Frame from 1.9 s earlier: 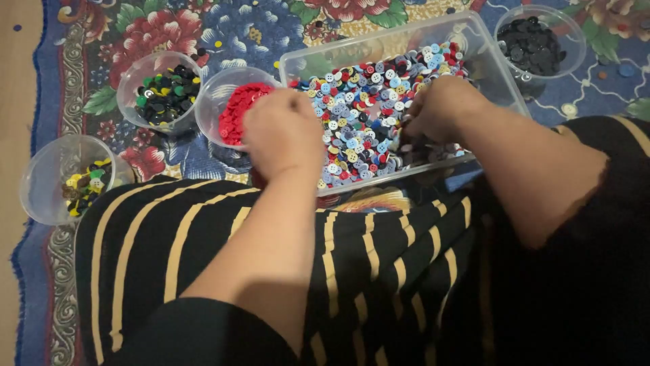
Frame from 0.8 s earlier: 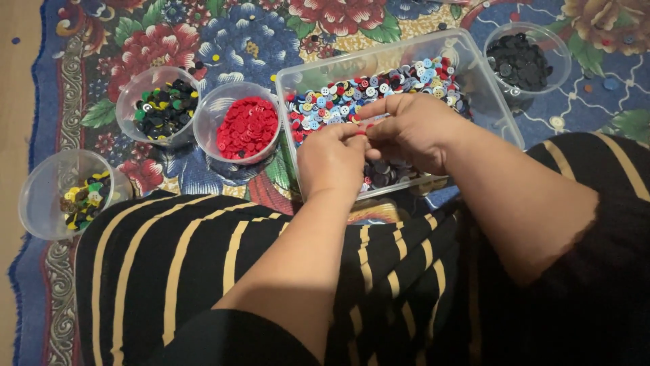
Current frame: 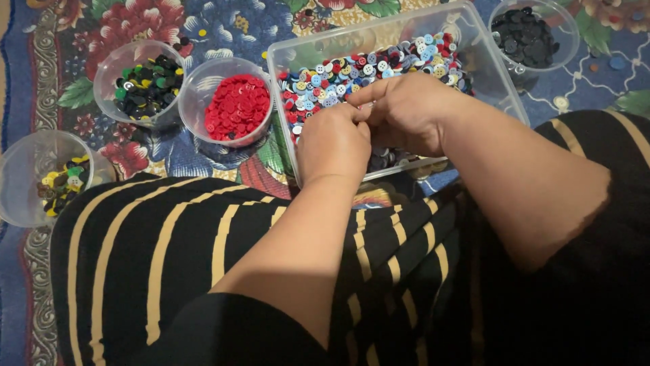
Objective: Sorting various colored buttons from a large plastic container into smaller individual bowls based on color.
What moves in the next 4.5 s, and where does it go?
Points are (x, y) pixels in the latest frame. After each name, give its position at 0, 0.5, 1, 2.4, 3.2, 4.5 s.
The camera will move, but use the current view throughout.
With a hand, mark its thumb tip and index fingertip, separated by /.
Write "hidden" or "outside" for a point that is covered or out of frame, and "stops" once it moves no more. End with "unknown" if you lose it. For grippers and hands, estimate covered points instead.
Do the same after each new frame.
left hand: (358, 128)/(364, 124) (295, 93)/(295, 93) (349, 116)/(350, 109) (235, 101)/(250, 103) (328, 111)/(332, 118) (342, 104)/(341, 117)
right hand: (375, 119)/(348, 100) (432, 108)/(421, 93) (378, 109)/(375, 107) (400, 109)/(403, 105) (348, 109)/(351, 116) (363, 99)/(352, 102)

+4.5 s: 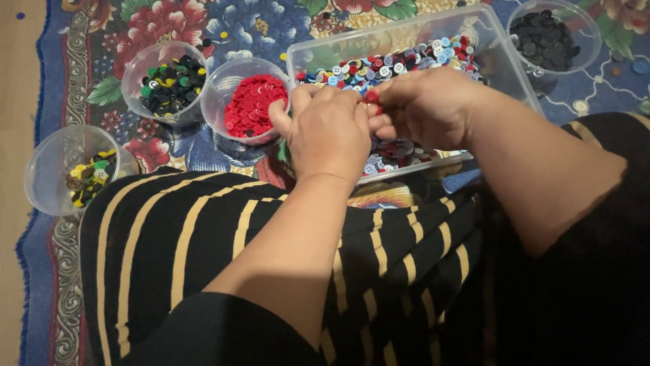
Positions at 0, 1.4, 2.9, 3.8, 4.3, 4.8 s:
left hand: (363, 102)/(361, 114) (221, 118)/(214, 118) (211, 100)/(222, 110) (345, 116)/(338, 121) (346, 129)/(335, 131) (355, 120)/(350, 121)
right hand: (383, 97)/(372, 100) (378, 109)/(376, 103) (348, 115)/(338, 102) (372, 127)/(360, 114) (390, 118)/(386, 115) (376, 96)/(379, 113)

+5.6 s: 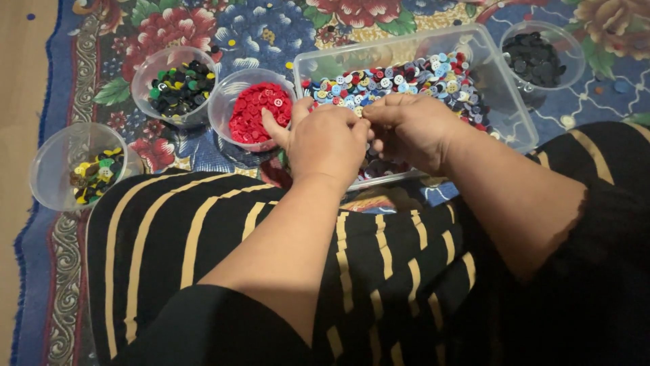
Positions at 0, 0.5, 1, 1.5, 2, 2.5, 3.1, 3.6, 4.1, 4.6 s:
left hand: (360, 119)/(360, 126) (274, 96)/(275, 118) (335, 109)/(333, 105) (344, 128)/(340, 126) (343, 116)/(342, 118) (345, 113)/(346, 118) (313, 103)/(318, 108) (354, 116)/(352, 121) (351, 115)/(346, 127) (344, 103)/(342, 113)
right hand: (362, 106)/(368, 119) (407, 106)/(409, 98) (402, 111)/(399, 113) (383, 124)/(382, 117) (352, 123)/(348, 130) (354, 119)/(359, 125) (389, 124)/(393, 128) (369, 104)/(362, 110) (372, 108)/(365, 96) (371, 105)/(366, 94)

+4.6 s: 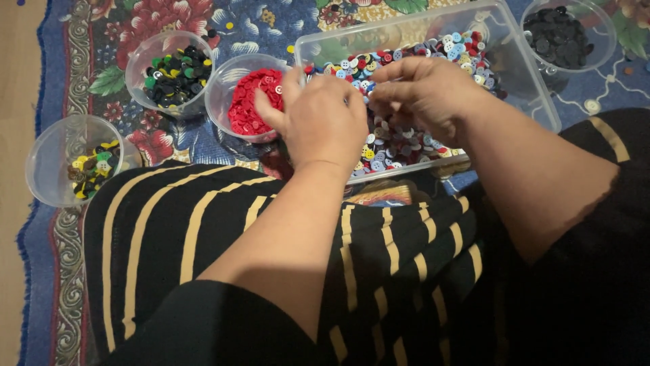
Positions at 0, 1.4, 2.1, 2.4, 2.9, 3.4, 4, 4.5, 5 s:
left hand: (352, 90)/(350, 100) (303, 81)/(308, 89) (367, 107)/(368, 112) (367, 105)/(364, 114) (358, 107)/(354, 118) (367, 108)/(366, 120) (346, 121)/(354, 114) (360, 118)/(356, 118) (367, 101)/(365, 119)
right hand: (380, 92)/(375, 81) (400, 95)/(403, 109) (383, 90)/(393, 106) (383, 90)/(378, 96) (387, 138)/(391, 132) (383, 88)/(383, 98) (393, 122)/(389, 111) (383, 106)/(387, 111) (377, 88)/(370, 109)

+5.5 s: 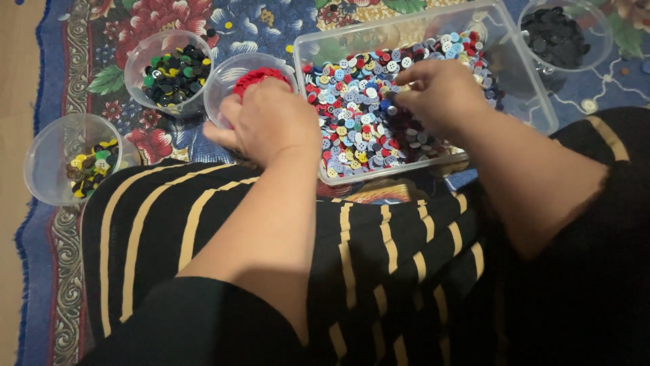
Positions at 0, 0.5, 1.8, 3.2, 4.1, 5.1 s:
left hand: (285, 95)/(293, 102) (340, 101)/(348, 99) (307, 84)/(308, 84) (319, 98)/(317, 93) (347, 120)/(350, 119) (346, 129)/(344, 129)
right hand: (401, 102)/(398, 83) (397, 114)/(387, 115) (363, 114)/(356, 114) (370, 158)/(361, 148) (360, 125)/(361, 126) (372, 140)/(379, 113)

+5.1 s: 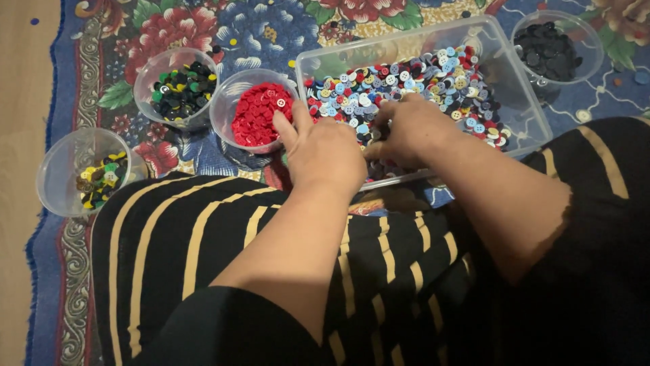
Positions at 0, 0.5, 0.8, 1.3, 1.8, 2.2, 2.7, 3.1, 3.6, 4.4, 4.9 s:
left hand: (345, 143)/(342, 142) (359, 142)/(359, 158) (352, 150)/(354, 162) (354, 146)/(360, 162) (358, 147)/(362, 163) (356, 148)/(361, 162) (354, 149)/(358, 162) (367, 115)/(364, 108) (347, 100)/(356, 94) (295, 105)/(295, 103) (335, 121)/(337, 120)
right hand: (370, 152)/(377, 127) (393, 140)/(383, 138) (387, 155)/(380, 130) (382, 154)/(374, 144) (386, 153)/(375, 146) (384, 152)/(374, 146) (385, 153)/(378, 147) (381, 108)/(372, 105) (365, 93)/(363, 97) (353, 133)/(352, 118) (359, 119)/(370, 129)

